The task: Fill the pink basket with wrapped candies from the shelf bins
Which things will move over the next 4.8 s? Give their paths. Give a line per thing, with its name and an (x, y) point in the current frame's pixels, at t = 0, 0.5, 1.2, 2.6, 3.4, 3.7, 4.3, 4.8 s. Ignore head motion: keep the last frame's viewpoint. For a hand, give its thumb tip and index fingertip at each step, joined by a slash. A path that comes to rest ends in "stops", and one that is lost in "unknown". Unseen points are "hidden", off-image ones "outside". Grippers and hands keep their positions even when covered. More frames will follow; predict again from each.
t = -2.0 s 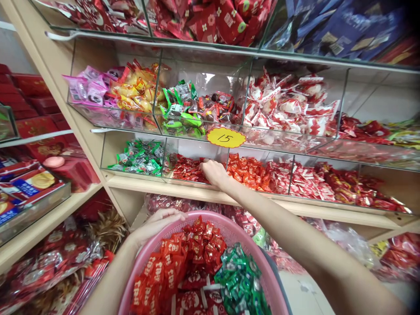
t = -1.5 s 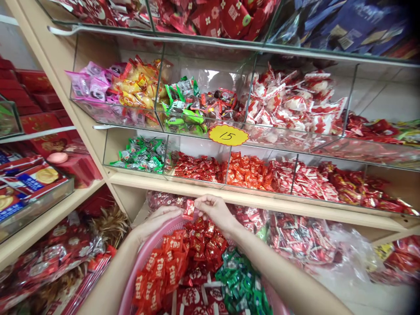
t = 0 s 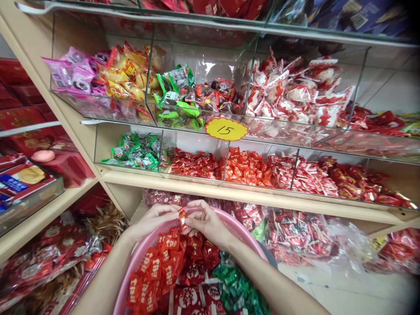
small red and gold wrapped candy: (183, 217) (192, 206) (198, 223) hidden hidden hidden hidden hidden
left hand: (179, 215)/(183, 220) (180, 212)/(185, 216) (179, 212)/(186, 212) (180, 214)/(186, 216) (181, 221)/(183, 223) stops
right hand: (187, 221)/(189, 209) (195, 213)/(194, 209) (201, 231)/(202, 230) (199, 167)/(194, 163) (192, 216)/(190, 209) (191, 212)/(190, 213) stops

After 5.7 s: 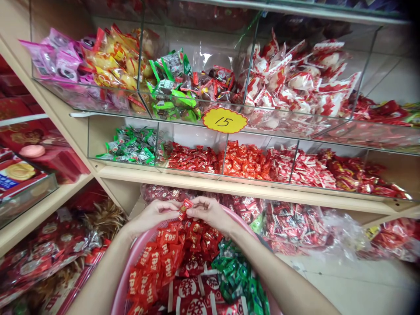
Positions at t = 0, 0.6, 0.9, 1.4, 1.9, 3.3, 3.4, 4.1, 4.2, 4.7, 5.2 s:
small red and gold wrapped candy: hidden hidden hidden hidden hidden hidden hidden hidden hidden (181, 179) (197, 213)
right hand: (188, 212)/(187, 208) (187, 214)/(186, 217) (187, 213)/(186, 216) (193, 224)/(192, 225) (198, 207)/(202, 211) (181, 148)/(183, 149) (179, 143)/(181, 145) (203, 143)/(199, 143) (202, 141)/(199, 142) (188, 173)/(191, 175) (197, 207)/(197, 210)

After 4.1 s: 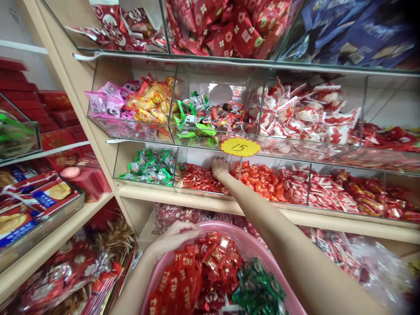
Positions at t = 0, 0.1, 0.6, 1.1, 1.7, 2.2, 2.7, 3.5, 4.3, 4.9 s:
small red and gold wrapped candy: hidden hidden (203, 200) (217, 235) hidden hidden hidden hidden hidden hidden
small red and gold wrapped candy: hidden hidden hidden hidden hidden hidden (213, 173) (203, 229) (206, 232) (231, 255)
left hand: (200, 233)/(205, 234) (200, 233)/(205, 234) (201, 237)/(206, 236) (200, 235)/(205, 236) (200, 233)/(206, 233) (200, 232)/(205, 234) (200, 232)/(205, 233) (201, 239)/(196, 241) (199, 230)/(200, 235) (201, 228)/(204, 234)
right hand: (217, 163)/(213, 163) (216, 161)/(213, 161) (210, 195)/(212, 196) (217, 229)/(216, 233) (220, 221)/(216, 223) (218, 174)/(215, 173) (213, 178)/(210, 170) (203, 232)/(202, 220) (208, 240)/(205, 229) (232, 262)/(232, 256)

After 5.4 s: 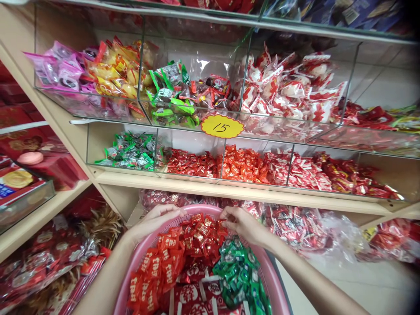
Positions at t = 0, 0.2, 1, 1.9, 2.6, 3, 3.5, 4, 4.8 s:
small red and gold wrapped candy: hidden hidden hidden hidden hidden (182, 179) (181, 208) (181, 214) (181, 221)
left hand: (181, 212)/(185, 217) (181, 212)/(185, 217) (180, 213)/(185, 217) (181, 213)/(184, 218) (180, 214)/(185, 218) (179, 213)/(184, 217) (180, 217)/(183, 221) (180, 222)/(182, 230) (180, 219)/(187, 218)
right hand: (224, 222)/(223, 222) (223, 233)/(221, 232) (217, 247)/(222, 249) (203, 165)/(202, 168) (208, 171)/(204, 172) (187, 174)/(188, 175) (182, 204)/(186, 204) (179, 203)/(185, 208) (180, 220)/(181, 211)

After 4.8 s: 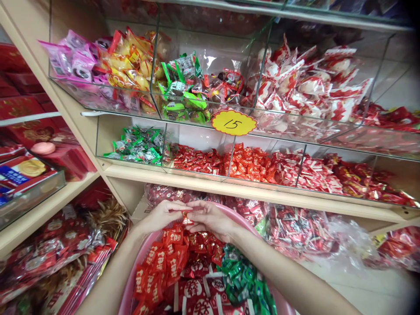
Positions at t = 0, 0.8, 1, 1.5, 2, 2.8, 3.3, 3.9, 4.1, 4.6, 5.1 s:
small red and gold wrapped candy: (187, 216) (202, 213) (195, 219) hidden hidden hidden hidden hidden hidden hidden hidden
small red and gold wrapped candy: hidden hidden hidden hidden hidden hidden (199, 189) (190, 207) (190, 207) (192, 209) (191, 211)
left hand: (186, 214)/(193, 213) (187, 212)/(193, 209) (187, 212)/(192, 209) (186, 212)/(192, 208) (187, 212)/(192, 210) (188, 212)/(193, 210) (187, 214)/(193, 211) (186, 207)/(186, 216) (186, 207)/(185, 218) (185, 209)/(190, 213) (187, 217)/(184, 220)
right hand: (187, 215)/(188, 206) (199, 215)/(204, 215) (194, 222)/(197, 223) (191, 227)/(191, 218) (203, 173)/(201, 173) (210, 162)/(211, 166) (209, 180)/(207, 183) (199, 212)/(200, 212) (198, 210)/(198, 214) (202, 210)/(197, 212) (199, 211)/(194, 204)

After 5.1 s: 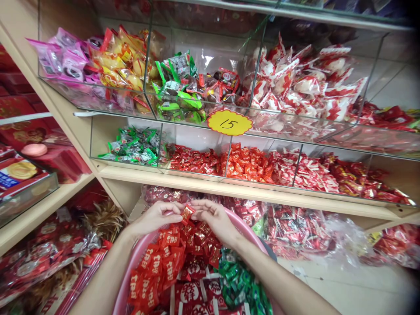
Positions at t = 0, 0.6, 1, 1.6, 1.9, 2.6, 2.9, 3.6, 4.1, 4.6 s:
small red and gold wrapped candy: (187, 213) (189, 213) (192, 212) (197, 239) hidden hidden hidden hidden hidden hidden
small red and gold wrapped candy: hidden hidden hidden hidden hidden hidden hidden hidden (194, 169) (186, 213)
left hand: (183, 219)/(181, 221) (184, 220)/(180, 224) (184, 215)/(186, 218) (184, 211)/(190, 214) (185, 212)/(190, 213) (184, 214)/(189, 215) (184, 216)/(189, 217) (184, 215)/(189, 216) (185, 214)/(189, 215) (178, 210)/(184, 211)
right hand: (195, 213)/(191, 205) (193, 211)/(195, 212) (197, 206)/(198, 208) (199, 244)/(202, 248) (202, 243)/(205, 246) (210, 195)/(210, 197) (217, 217)/(215, 221) (210, 162)/(208, 164) (193, 173)/(192, 171) (190, 213)/(189, 217)

